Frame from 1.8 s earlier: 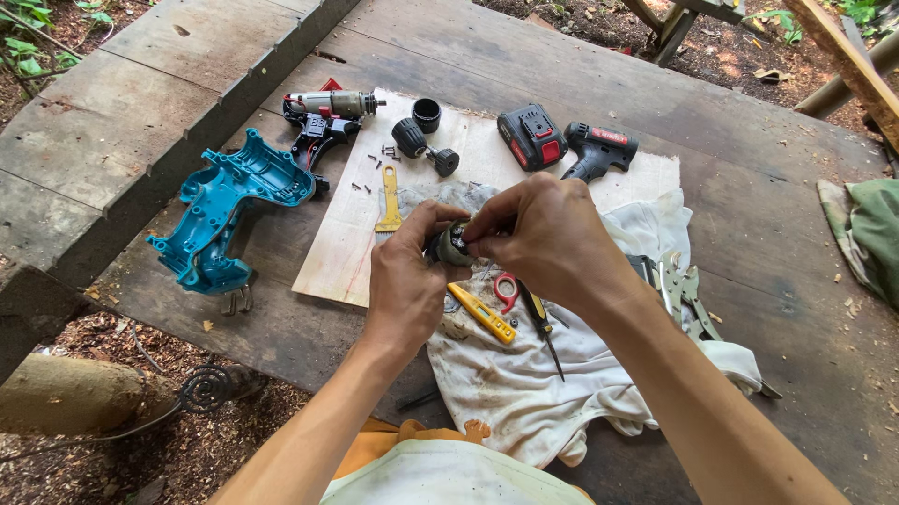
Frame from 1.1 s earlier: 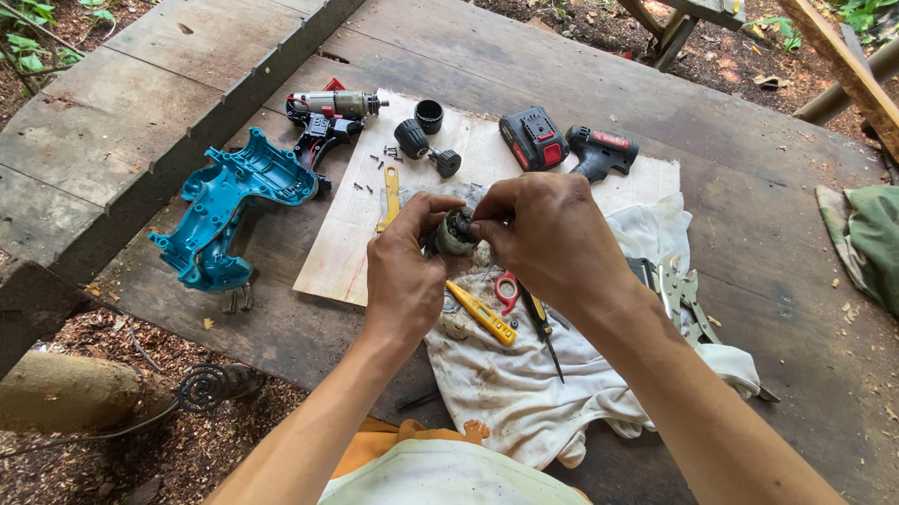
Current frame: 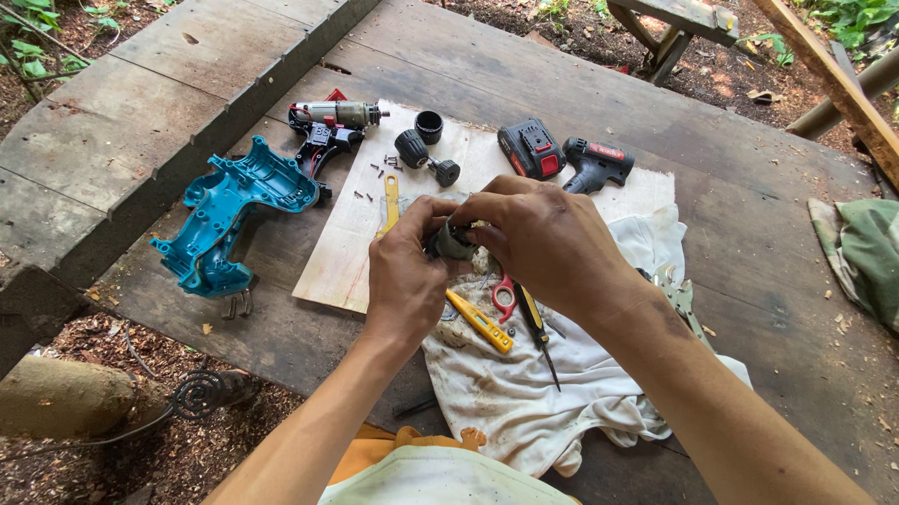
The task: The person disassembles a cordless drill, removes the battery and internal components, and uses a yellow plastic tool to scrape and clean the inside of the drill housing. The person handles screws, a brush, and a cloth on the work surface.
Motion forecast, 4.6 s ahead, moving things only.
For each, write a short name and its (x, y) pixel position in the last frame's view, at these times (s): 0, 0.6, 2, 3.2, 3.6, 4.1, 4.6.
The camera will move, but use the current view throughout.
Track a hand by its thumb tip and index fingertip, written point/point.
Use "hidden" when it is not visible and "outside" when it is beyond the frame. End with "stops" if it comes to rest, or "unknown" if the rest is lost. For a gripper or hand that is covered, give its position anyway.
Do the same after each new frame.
left hand: (468, 260)/(464, 215) (463, 256)/(467, 216) (457, 257)/(475, 217) (470, 256)/(472, 218) (459, 256)/(470, 217) (448, 266)/(460, 224) (459, 274)/(460, 229)
right hand: (470, 233)/(460, 222) (469, 230)/(471, 222) (516, 262)/(524, 256) (483, 245)/(485, 245) (520, 231)/(521, 225) (574, 303)/(575, 299) (544, 298)/(555, 294)

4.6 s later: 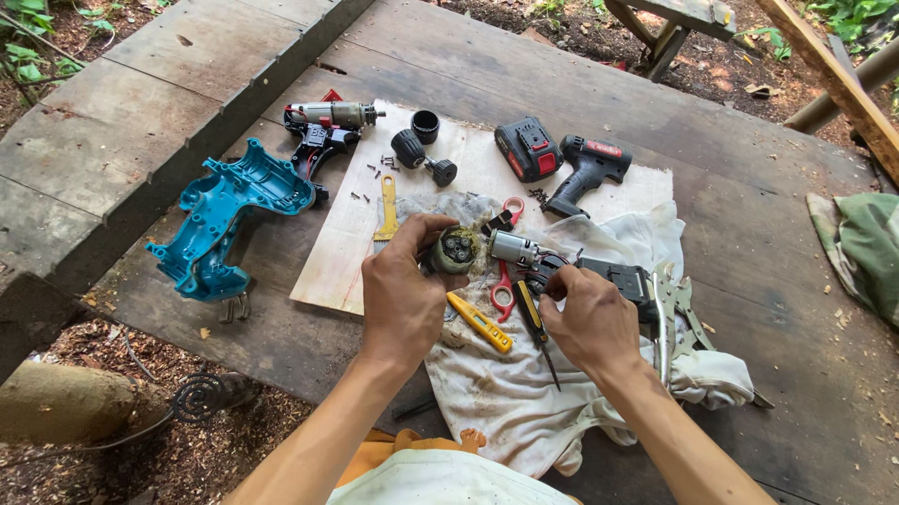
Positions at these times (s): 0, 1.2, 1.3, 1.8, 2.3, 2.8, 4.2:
cylindrical drill gearbox: (452, 251) (456, 251) (455, 253) (457, 254) (464, 256) (467, 257) (475, 256)
left hand: (456, 272)/(456, 227) (468, 265)/(464, 227) (467, 265)/(465, 229) (459, 265)/(471, 225) (458, 271)/(474, 231) (481, 274)/(481, 230) (477, 280)/(487, 229)
right hand: (542, 295)/(553, 290) (466, 271)/(472, 241) (469, 265)/(477, 235) (486, 254)/(487, 245) (488, 260)/(489, 250) (512, 256)/(498, 235) (530, 244)/(498, 231)

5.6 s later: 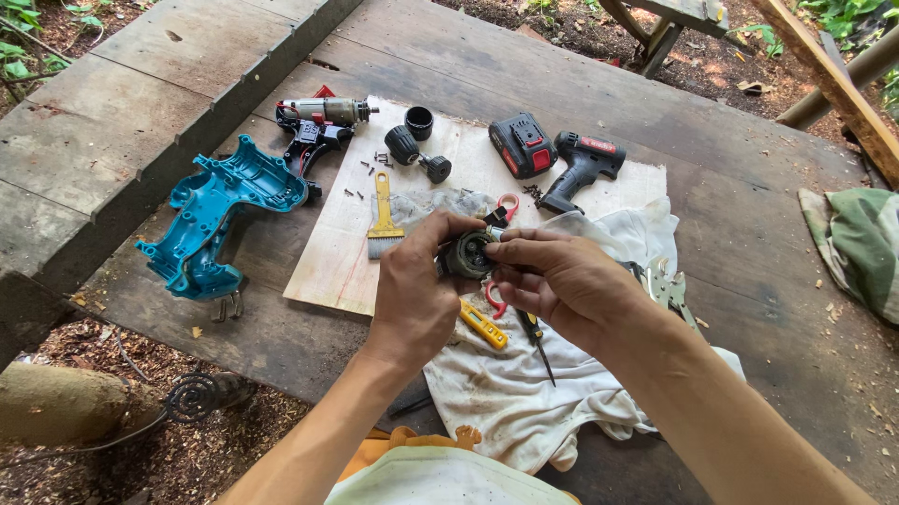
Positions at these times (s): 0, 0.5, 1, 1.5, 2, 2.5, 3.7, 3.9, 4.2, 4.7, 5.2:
cylindrical drill gearbox: (469, 255) (464, 257) (437, 239) (434, 233) (430, 237) (429, 239) (426, 240) (425, 238) (426, 235) (426, 238) (427, 242)
yellow plastic tester screwdriver: (480, 324) (480, 324) (480, 324) (483, 291) (501, 266) (466, 250) (467, 232) (466, 240) (460, 246) (447, 268) (457, 270)
left hand: (467, 270)/(478, 228) (465, 258)/(475, 225) (456, 254)/(432, 216) (452, 249)/(426, 215) (451, 253)/(424, 220) (448, 253)/(423, 222) (449, 251)/(416, 228) (451, 246)/(419, 222) (449, 245)/(417, 222) (443, 242)/(419, 222) (451, 247)/(423, 226)
right hand: (491, 243)/(490, 241) (487, 241)/(491, 233) (513, 295)/(520, 289) (490, 310)/(509, 297) (496, 268)/(491, 254) (471, 267)/(473, 248) (482, 245)/(483, 224) (481, 253)/(478, 237) (473, 265)/(478, 233) (467, 286)/(462, 253) (471, 282)/(464, 257)

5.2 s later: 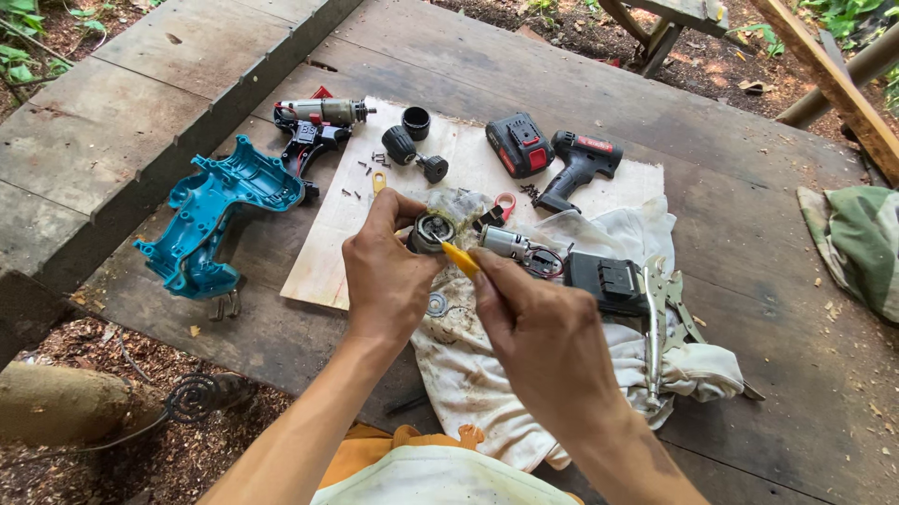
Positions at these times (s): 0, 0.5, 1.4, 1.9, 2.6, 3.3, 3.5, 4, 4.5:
cylindrical drill gearbox: (431, 234) (432, 239) (441, 258) (449, 265) (454, 271) (413, 246) (416, 246) (429, 246) (428, 244)
yellow plastic tester screwdriver: (462, 260) (511, 230) (466, 317) (466, 317) (466, 317) (457, 286) (461, 291) (467, 250) (462, 253)
left hand: (455, 239)/(427, 218) (453, 249)/(430, 221) (461, 256)/(446, 238) (464, 258)/(454, 244) (473, 268)/(461, 247) (415, 237)/(413, 209) (398, 233)/(423, 214) (416, 232)/(437, 214) (415, 231)/(435, 214)
right hand: (477, 273)/(469, 248) (508, 256)/(524, 259) (456, 270)/(464, 259) (465, 275)/(484, 261) (469, 294)/(486, 268) (460, 311)/(492, 299) (465, 310)/(492, 299) (494, 244)/(483, 295) (494, 250)/(479, 291)

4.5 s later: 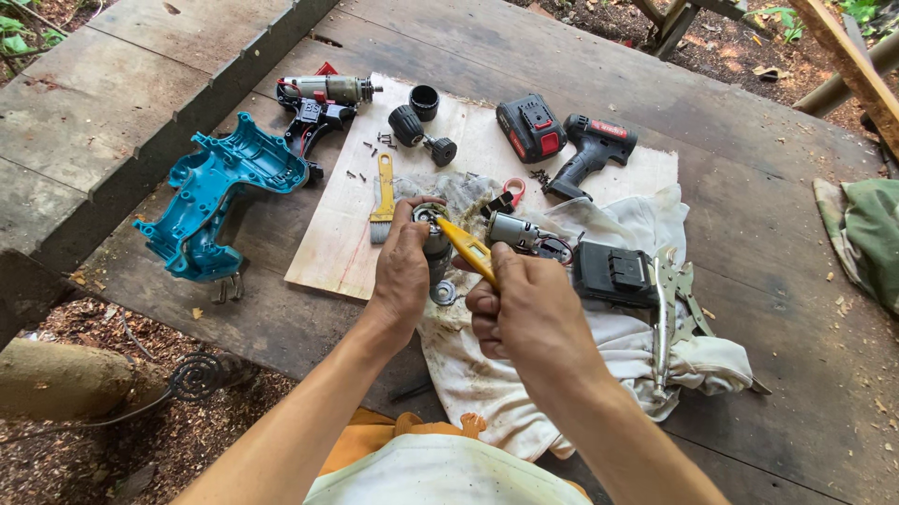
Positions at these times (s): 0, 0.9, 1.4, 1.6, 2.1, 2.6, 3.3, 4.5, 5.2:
cylindrical drill gearbox: (433, 238) (432, 235) (435, 234) (442, 237) (440, 236) (450, 246) (456, 253) (449, 251) (448, 250)
yellow plastic tester screwdriver: (469, 250) (464, 254) (472, 221) (469, 245) (483, 244) (475, 249) (499, 268) (499, 268) (491, 272)
left hand: (420, 225)/(441, 207) (422, 224)/(441, 209) (419, 214)/(444, 211) (426, 211)/(451, 211) (422, 217)/(448, 217) (434, 231)/(465, 226) (444, 240)/(477, 237) (434, 230)/(463, 237) (432, 228)/(466, 235)
right hand: (502, 247)/(486, 288) (493, 253)/(484, 294) (498, 247)/(486, 253) (484, 263)/(484, 255) (510, 252)/(501, 248) (489, 269)/(485, 240) (518, 248)/(504, 290) (522, 247)/(503, 285) (512, 257)/(493, 291)

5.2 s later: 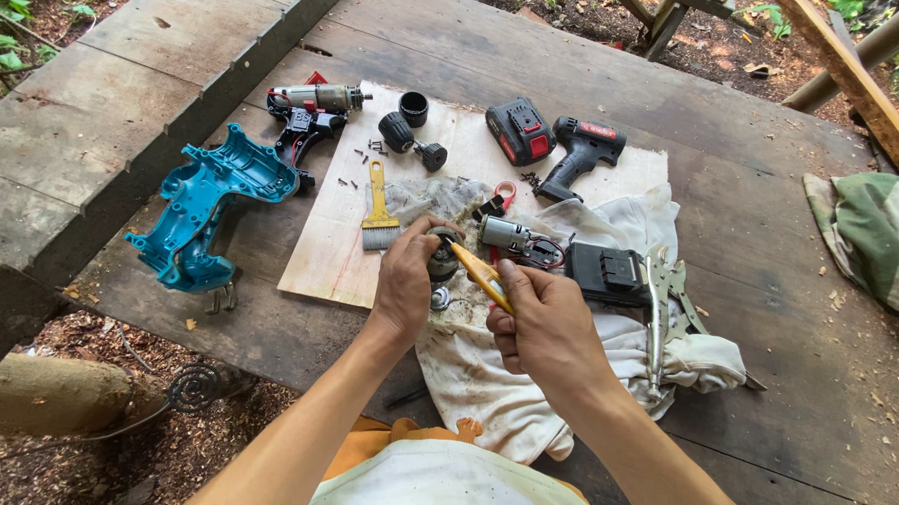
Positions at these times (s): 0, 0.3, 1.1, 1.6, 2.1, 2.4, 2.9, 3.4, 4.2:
yellow plastic tester screwdriver: (482, 275) (484, 275) (476, 278) (482, 308) stops
left hand: (424, 232)/(458, 239) (420, 233)/(456, 237) (417, 239)/(443, 232) (454, 270)/(440, 226) (465, 269)/(454, 236) (466, 269)/(454, 230) (462, 260)/(451, 227) (463, 264)/(451, 231) (449, 263)/(435, 225)
right hand: (504, 260)/(486, 294) (511, 261)/(492, 289) (485, 286)/(499, 286) (455, 228)/(465, 215) (463, 233)/(478, 220) (457, 239)/(475, 223) (462, 241)/(480, 216) (470, 220)/(458, 200) (477, 254)/(481, 246)

